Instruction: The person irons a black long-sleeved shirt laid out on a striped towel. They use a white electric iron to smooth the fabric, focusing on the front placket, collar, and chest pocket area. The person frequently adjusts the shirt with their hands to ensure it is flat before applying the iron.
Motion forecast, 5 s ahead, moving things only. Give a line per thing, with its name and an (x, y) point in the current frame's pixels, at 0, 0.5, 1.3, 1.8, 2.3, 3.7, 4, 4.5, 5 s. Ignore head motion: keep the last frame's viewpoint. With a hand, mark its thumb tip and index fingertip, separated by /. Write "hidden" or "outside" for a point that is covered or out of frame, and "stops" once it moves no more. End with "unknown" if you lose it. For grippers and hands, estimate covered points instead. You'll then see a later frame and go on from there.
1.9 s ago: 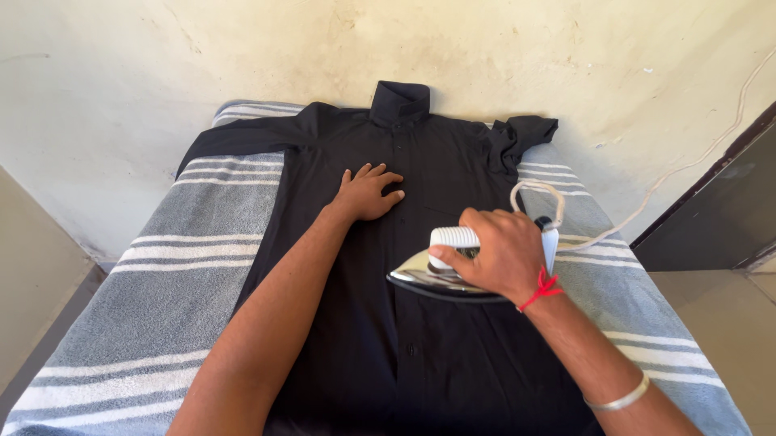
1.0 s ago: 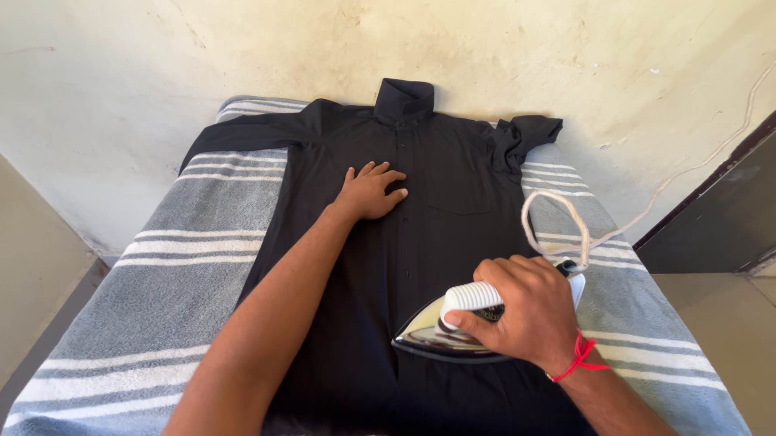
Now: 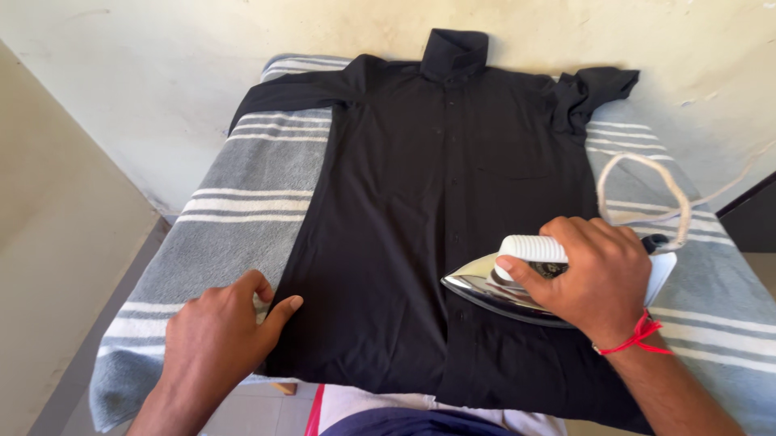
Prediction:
white electric iron: (548, 281) (549, 281) (553, 278) (556, 281) (559, 280) (550, 255) (572, 225) (686, 180) (749, 197)
left hand: (297, 301)/(260, 305) (280, 297)/(259, 319) (466, 164)/(451, 128) (453, 145)/(430, 115) (435, 139)/(423, 137) unknown
right hand: (496, 260)/(551, 249) (495, 261)/(549, 250) (499, 259)/(553, 249) (499, 261)/(555, 252) (501, 260)/(556, 253) (499, 234)/(552, 229) (596, 174)/(601, 191) outside/(744, 116) outside/(746, 131)

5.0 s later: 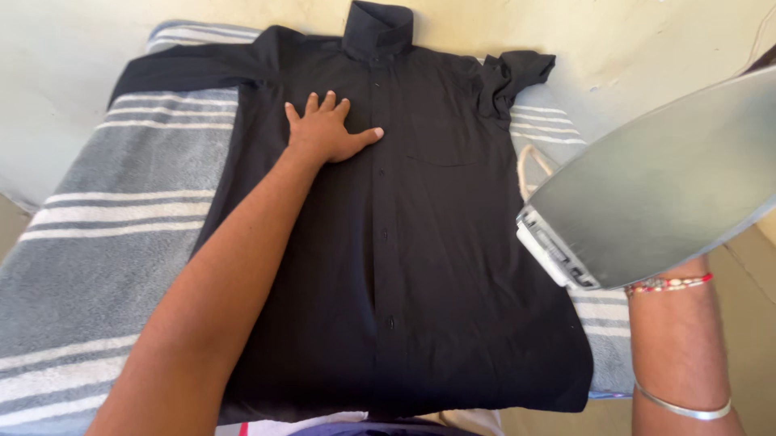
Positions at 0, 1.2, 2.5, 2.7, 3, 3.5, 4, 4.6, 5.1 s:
white electric iron: (655, 188) (606, 213) (591, 181) (573, 194) (584, 193) (658, 182) (685, 186) (654, 190) (647, 189)
left hand: (379, 136)/(343, 98) (380, 131)/(343, 96) (379, 130)/(343, 95) (377, 132)/(341, 96) (377, 130)/(340, 95) (397, 130)/(372, 86) (541, 435)/(567, 342) outside/(566, 410) (537, 385)/(540, 300)
right hand: (710, 146)/(652, 124) (702, 167)/(647, 153) (694, 115)/(603, 125) (664, 119)/(605, 117) (683, 132)/(625, 123) outside/(708, 106) outside/(754, 110) (772, 146)/(709, 158) (755, 132)/(699, 167)

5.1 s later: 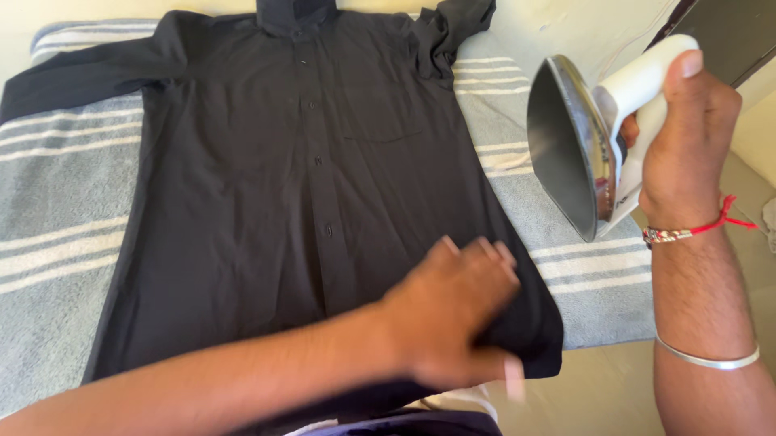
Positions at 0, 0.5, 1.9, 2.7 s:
white electric iron: (588, 145) (477, 177) (415, 208) (418, 211)
left hand: (498, 373)/(495, 280) (320, 177)/(319, 173) (296, 167)/(297, 152) (303, 178)/(303, 158)
right hand: (690, 67)/(639, 112) (480, 128)/(506, 128) (360, 205)/(409, 168) (371, 210)/(406, 160)

